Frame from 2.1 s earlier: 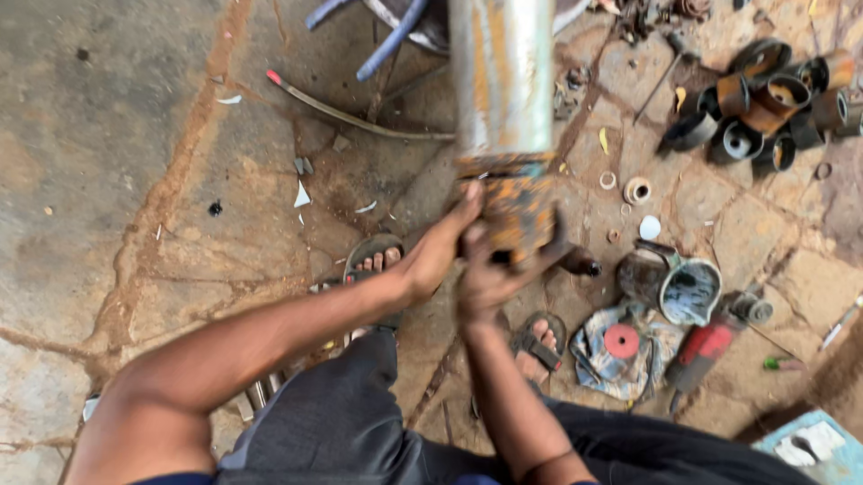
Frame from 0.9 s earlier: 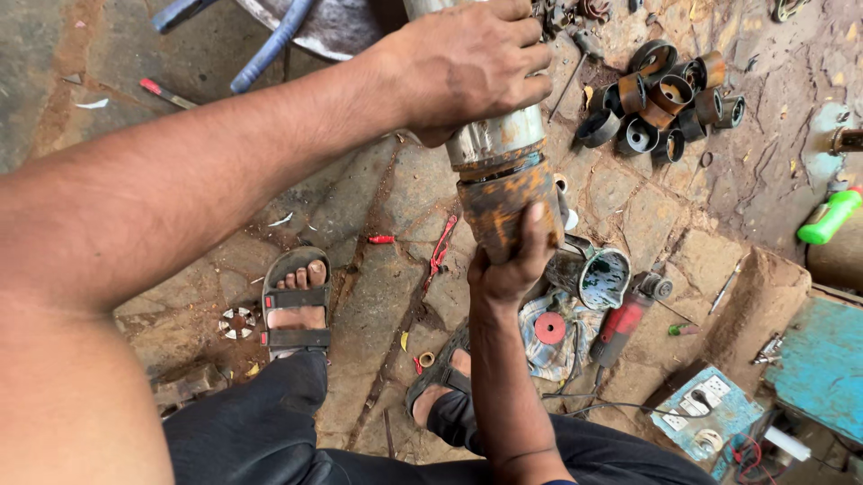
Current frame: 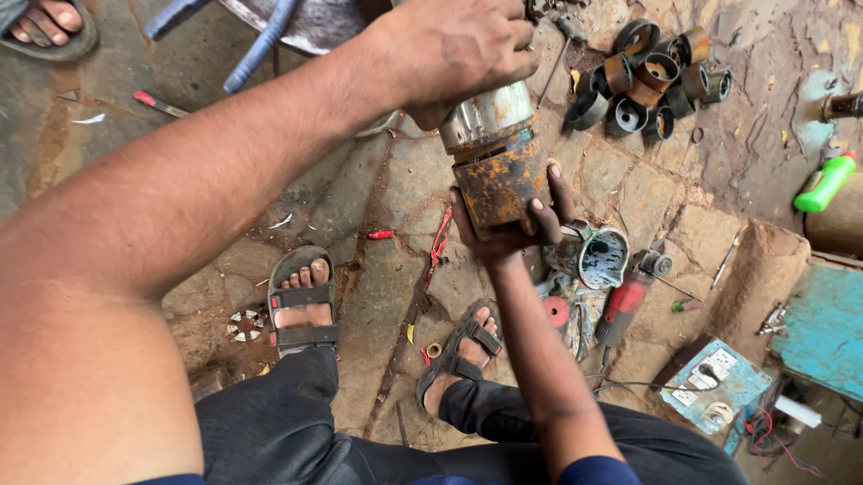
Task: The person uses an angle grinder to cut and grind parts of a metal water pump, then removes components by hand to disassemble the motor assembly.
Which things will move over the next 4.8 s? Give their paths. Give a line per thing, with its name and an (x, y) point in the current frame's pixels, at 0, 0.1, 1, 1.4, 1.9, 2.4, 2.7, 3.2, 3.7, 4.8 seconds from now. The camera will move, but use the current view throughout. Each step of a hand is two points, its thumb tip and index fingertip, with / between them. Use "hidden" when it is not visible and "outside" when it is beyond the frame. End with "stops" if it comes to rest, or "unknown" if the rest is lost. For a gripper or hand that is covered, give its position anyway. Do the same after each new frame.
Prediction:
rusty pump end cap: (502, 187) (503, 187) (497, 164) (498, 166) (493, 155) (484, 162) (472, 161) (490, 159) (482, 154) (478, 142)
steel cylindrical pump body: (472, 81) (474, 84) (476, 56) (476, 57) (474, 39) (454, 33) (442, 15) (465, 38) (455, 27) (471, 34)
left hand: (432, 99)/(499, 63) (433, 101)/(496, 70) (423, 85)/(510, 52) (417, 91)/(514, 53) (419, 74)/(526, 42) (413, 76)/(502, 51) (411, 76)/(505, 48) (416, 82)/(512, 48) (412, 70)/(513, 36) (421, 72)/(522, 37)
right hand: (455, 197)/(486, 172) (462, 187)/(491, 162) (524, 214)/(514, 186) (519, 202)/(550, 170) (503, 200)/(540, 177) (506, 203)/(549, 172) (508, 203)/(507, 186) (500, 185)/(557, 159) (476, 198)/(556, 163) (544, 192)/(534, 177)

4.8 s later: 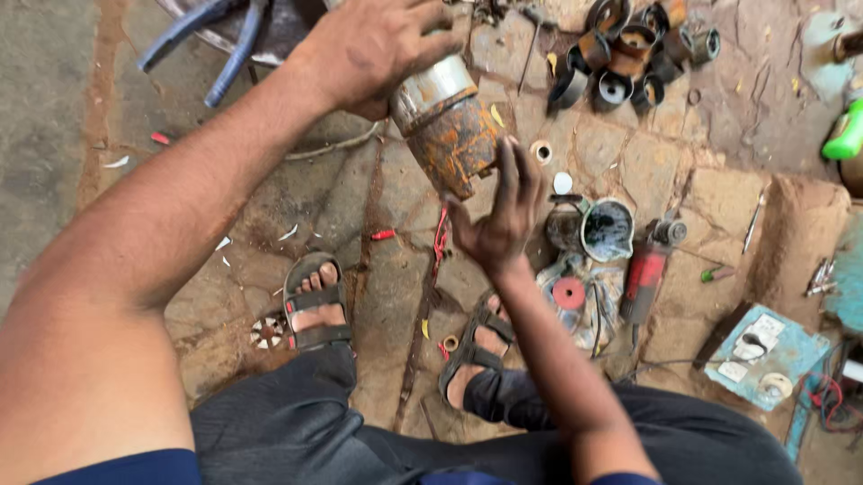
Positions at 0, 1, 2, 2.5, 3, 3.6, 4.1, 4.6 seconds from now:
rusty pump end cap: (457, 145) (450, 149) (456, 147) (441, 160) (420, 179) (420, 179) (379, 152) (381, 169)
steel cylindrical pump body: (411, 51) (385, 47) (391, 80) hidden hidden (254, 69) (320, 49) (314, 82)
blue-handled pliers: (224, 30) (224, 30) (224, 30) (224, 30) (224, 30) (224, 30) (224, 30) (214, 137)
left hand: (382, 94)/(452, 41) (364, 97)/(441, 44) (368, 108)/(439, 50) unknown
right hand: (522, 173)/(517, 165) (472, 200)/(482, 186) (504, 171)/(500, 157) (455, 310)/(522, 271) (452, 306)/(533, 263) (434, 217)/(478, 160) (383, 201)/(407, 147) (369, 221)/(408, 144)

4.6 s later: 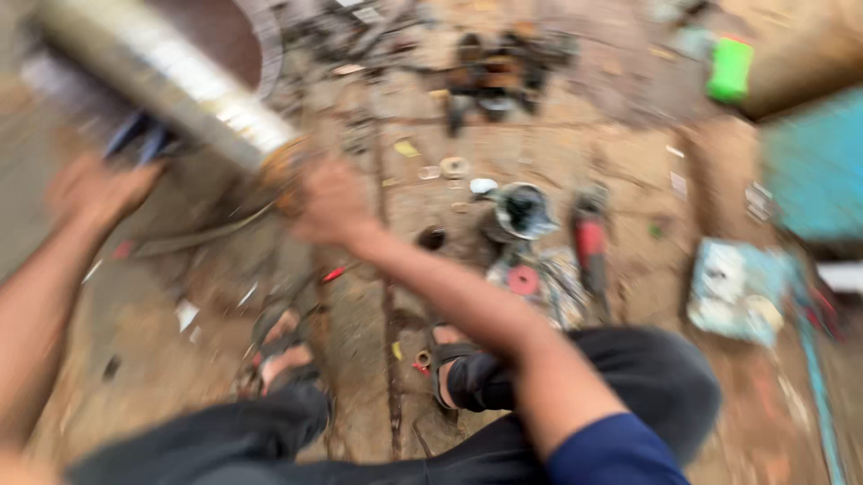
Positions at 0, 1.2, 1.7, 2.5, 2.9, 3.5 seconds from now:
rusty pump end cap: (287, 175) (280, 191) (274, 192) (276, 199) stops
steel cylindrical pump body: (169, 78) outside outside outside outside outside
blue-handled pliers: (136, 140) (234, 254) hidden hidden hidden hidden
left hand: (167, 166)/(111, 184) (263, 252)/(272, 257) (277, 234)/(289, 248) (279, 244)/(279, 249) (275, 244)/(276, 248) (272, 235)/(282, 250)
right hand: (290, 220)/(308, 157) (297, 225)/(322, 143) (353, 218)/(363, 177) (378, 216)/(390, 190) (380, 212)/(392, 189) (304, 219)/(305, 193)

